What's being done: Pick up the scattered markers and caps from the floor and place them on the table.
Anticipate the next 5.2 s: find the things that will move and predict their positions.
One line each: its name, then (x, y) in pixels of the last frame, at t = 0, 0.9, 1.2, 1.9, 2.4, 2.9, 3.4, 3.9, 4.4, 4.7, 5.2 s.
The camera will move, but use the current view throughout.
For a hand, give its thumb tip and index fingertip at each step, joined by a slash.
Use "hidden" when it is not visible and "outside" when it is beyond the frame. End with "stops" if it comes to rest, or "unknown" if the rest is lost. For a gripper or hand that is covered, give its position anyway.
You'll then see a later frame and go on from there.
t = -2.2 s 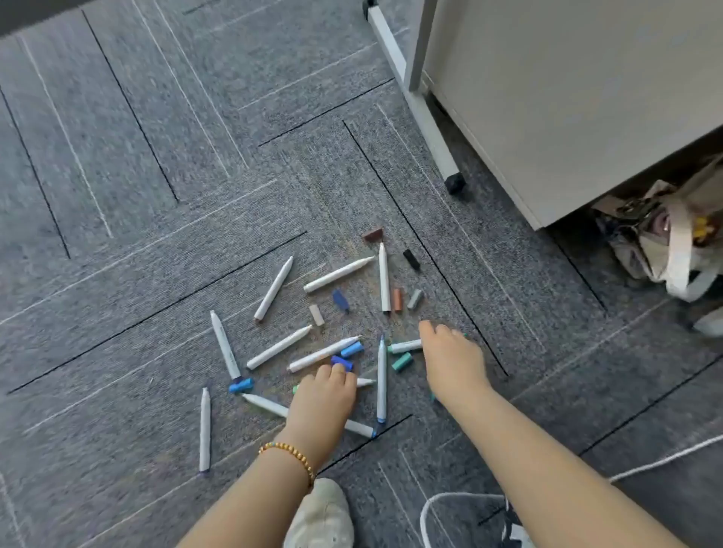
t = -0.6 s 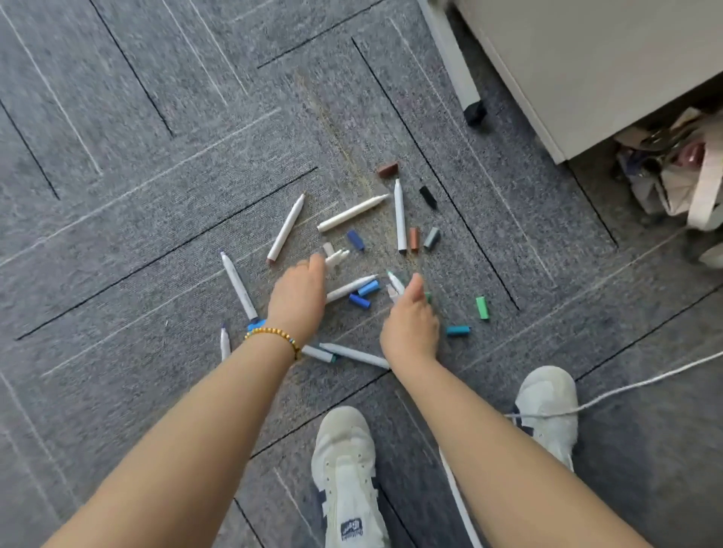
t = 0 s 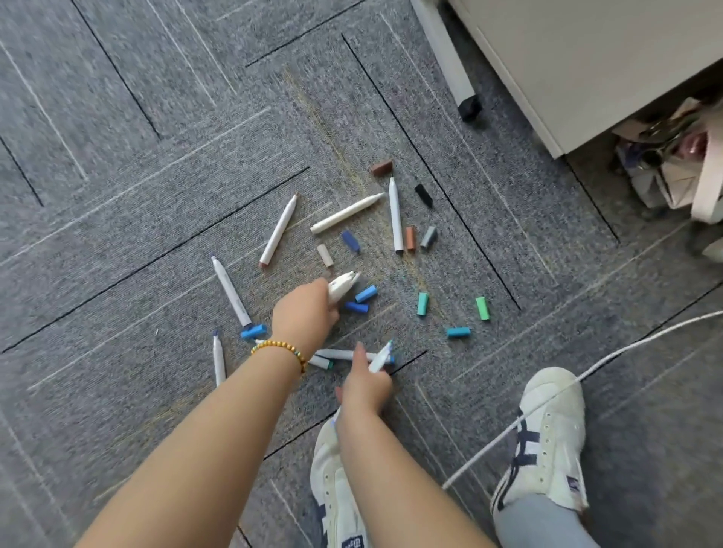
white marker with mint end: (380, 359) (376, 261) (392, 245) hidden hidden hidden hidden hidden hidden hidden hidden
white marker with green end: (340, 287) hidden hidden hidden (219, 227) hidden hidden hidden hidden hidden hidden
white marker with blue end: (350, 356) (364, 273) (380, 259) (404, 190) (392, 174) (365, 185) (322, 191) (299, 284) outside hidden hidden
white marker with dark end: (345, 286) (263, 342) (300, 331) hidden hidden hidden hidden hidden hidden hidden hidden
white marker: (339, 282) (265, 341) (302, 331) hidden hidden hidden hidden hidden hidden hidden hidden
white marker with teal end: (310, 358) (295, 359) (311, 327) hidden hidden hidden hidden hidden hidden hidden hidden
white marker with brown end: (279, 229) (279, 229) (279, 229) (266, 204) (205, 218) (207, 261) hidden hidden hidden hidden hidden
white marker with beige end: (347, 212) (347, 212) (347, 212) (347, 212) (347, 212) (341, 208) (311, 197) hidden hidden hidden hidden
white marker with black end: (395, 215) (395, 215) (395, 215) (396, 217) (366, 201) (348, 211) (316, 217) (292, 309) hidden hidden hidden
white marker with grey end: (232, 292) (232, 292) (232, 292) (232, 292) (232, 292) (233, 296) (172, 332) hidden hidden hidden hidden
white marker with dark blue end: (219, 362) (219, 362) (219, 362) (219, 362) (219, 362) (219, 362) (219, 362) (191, 338) hidden hidden hidden
left hand: (331, 302)/(323, 296) (290, 347)/(286, 363) (314, 332)/(314, 348) (279, 233)/(260, 232) (232, 224)/(234, 244) (234, 270)/(220, 286) (184, 324)/(175, 329) (211, 365)/(202, 372) outside unknown
right hand: (354, 344)/(347, 367) (360, 258)/(353, 271) (373, 244)/(370, 260) (399, 209)/(411, 208) (360, 197)/(369, 200) (329, 203)/(349, 212) (296, 219)/(308, 218) (275, 307)/(276, 310) outside unknown

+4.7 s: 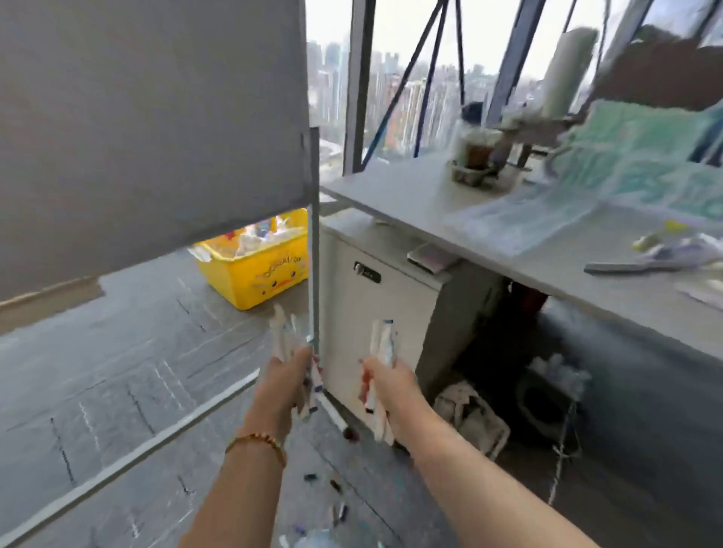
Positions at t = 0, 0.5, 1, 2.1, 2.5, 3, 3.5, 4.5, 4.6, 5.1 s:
left hand: (314, 348)/(311, 363) (694, 277)/(686, 293) outside outside outside outside outside (346, 527)/(332, 499) (330, 542)/(310, 512) outside
right hand: (363, 362)/(358, 369) outside outside outside outside outside outside (425, 538)/(412, 503) outside/(399, 525) outside

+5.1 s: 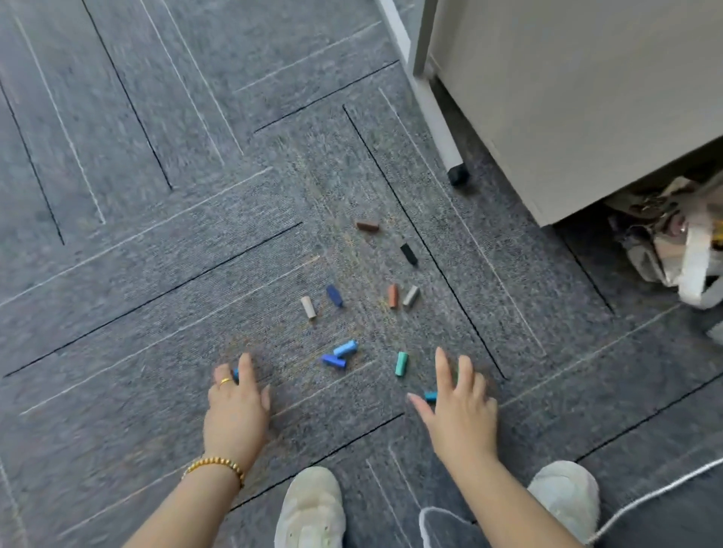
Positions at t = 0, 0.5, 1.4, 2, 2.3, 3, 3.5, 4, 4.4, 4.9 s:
light blue cap: (345, 348) (345, 348) (345, 348) (350, 334) (353, 326) (348, 303) hidden hidden hidden hidden
teal cap: (430, 397) (424, 378) (411, 344) hidden hidden hidden hidden hidden hidden hidden
light green cap: hidden hidden (435, 332) (417, 328) (408, 325) hidden hidden hidden hidden hidden
left hand: (265, 386)/(244, 355) (233, 380)/(234, 377) (345, 354)/(323, 333) (330, 338)/(352, 311) (330, 307)/(335, 301) (355, 301)/(317, 261) (329, 299)/(341, 269) (318, 286)/(341, 261) (318, 290)/(341, 252) (337, 251)/(372, 208)
right hand: (410, 423)/(443, 374) (433, 404)/(445, 372) (431, 329)/(423, 318) (393, 391)/(394, 347) (405, 329)/(410, 319) (374, 283)/(394, 262) (392, 313)/(391, 290) (415, 256)/(413, 234) (414, 270)/(411, 234) (416, 273)/(412, 243)

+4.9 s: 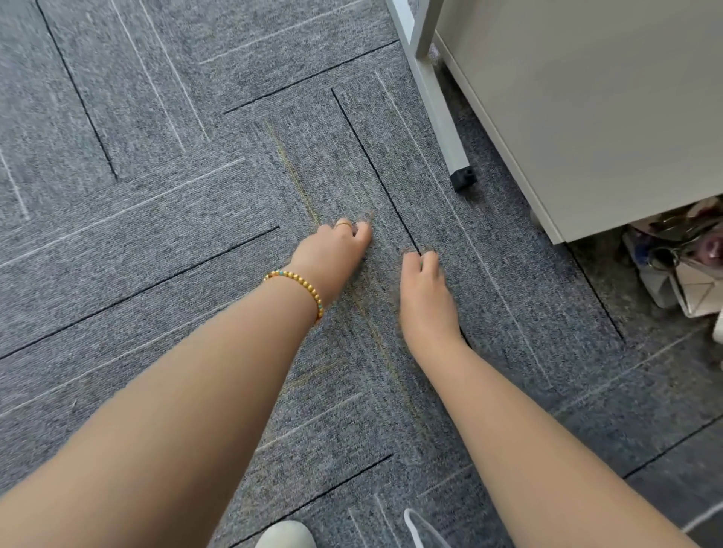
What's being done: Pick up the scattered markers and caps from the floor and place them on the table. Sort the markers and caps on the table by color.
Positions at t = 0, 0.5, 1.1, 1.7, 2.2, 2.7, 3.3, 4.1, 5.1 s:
left hand: (321, 262)/(363, 213) (373, 231)/(374, 220) unknown
right hand: (412, 291)/(409, 256) (457, 254)/(455, 252) unknown

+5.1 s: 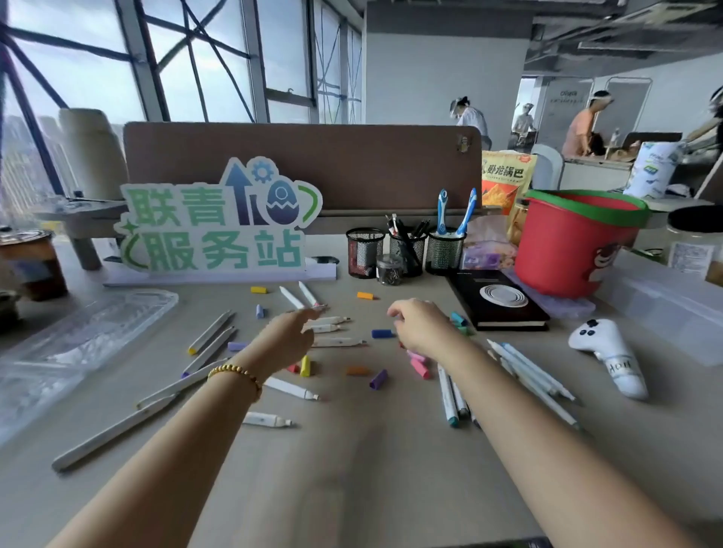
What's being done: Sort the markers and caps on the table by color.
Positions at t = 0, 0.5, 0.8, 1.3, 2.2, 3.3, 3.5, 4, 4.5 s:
white marker with orange end: (181, 384) (181, 384) (181, 384) (181, 384) (181, 384) (181, 384) (181, 384) (181, 384) (208, 369)
white marker with light pink end: (291, 297) (291, 297) (291, 297) (291, 297) (291, 297) (296, 287) (296, 298) (297, 339) (297, 339)
white marker with pink end: (308, 295) (308, 295) (308, 295) (308, 295) (308, 295) (307, 290) (327, 282) (353, 335) (354, 337)
white marker with orange-red end: (298, 316) (298, 316) (298, 316) (312, 309) (316, 328) (319, 337) stops
white marker with yellow end: (302, 331) (302, 331) (302, 331) (323, 327) (328, 349) (340, 346) stops
white marker with red end: (337, 342) (337, 342) (337, 342) (326, 339) (338, 324) (345, 334) stops
white marker with red end: (328, 321) (328, 321) (328, 321) (325, 320) (320, 342) (327, 342) stops
left hand: (309, 326)/(317, 311) (242, 344)/(271, 319) (246, 337)/(258, 319) (304, 324)/(308, 320) (316, 332)/(310, 331) (292, 302)/(285, 303) (294, 315)/(288, 320) (291, 338)/(287, 331) (213, 373)/(197, 369)
right hand: (401, 319)/(389, 312) (341, 328)/(336, 324) (334, 330)/(323, 326) (350, 330)/(340, 324) (328, 326)/(351, 321) (314, 295)/(323, 290) (333, 287)/(342, 285) (364, 335)/(362, 338) (264, 381)/(286, 382)

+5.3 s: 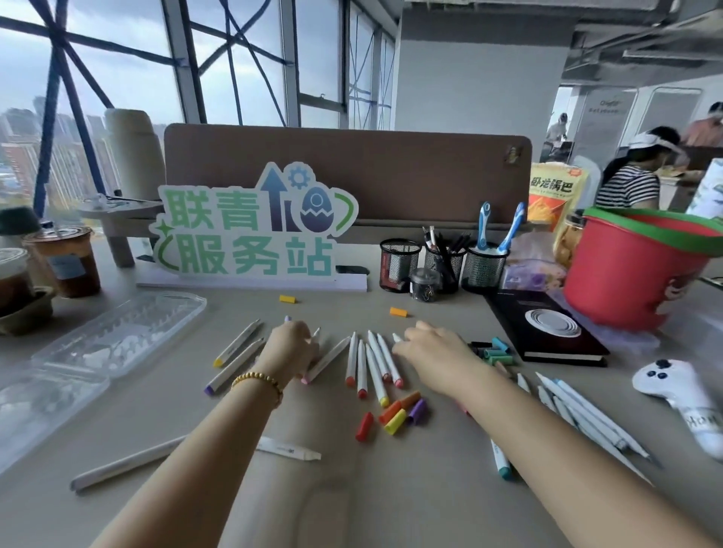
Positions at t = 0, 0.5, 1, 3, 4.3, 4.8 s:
white marker with golden yellow end: (237, 342) (237, 342) (237, 342) (304, 328) hidden (308, 359)
white marker with purple end: (235, 366) (235, 366) (235, 366) (315, 331) hidden hidden
white marker with orange end: (311, 337) (324, 355) stops
white marker with lavender end: (282, 450) (282, 450) (274, 445) hidden (410, 360) (410, 360)
white marker with peach end: (400, 340) (398, 348) (397, 356) stops
left hand: (311, 344)/(308, 346) (248, 355)/(241, 355) (168, 430)/(151, 435) (302, 338)/(301, 356) (325, 342)/(317, 334) (383, 423)/(354, 407)
right hand: (421, 348)/(396, 344) (374, 354)/(348, 327) (225, 448)/(261, 424) (405, 359)/(401, 345) (434, 359)/(424, 349) (410, 417)/(398, 395)

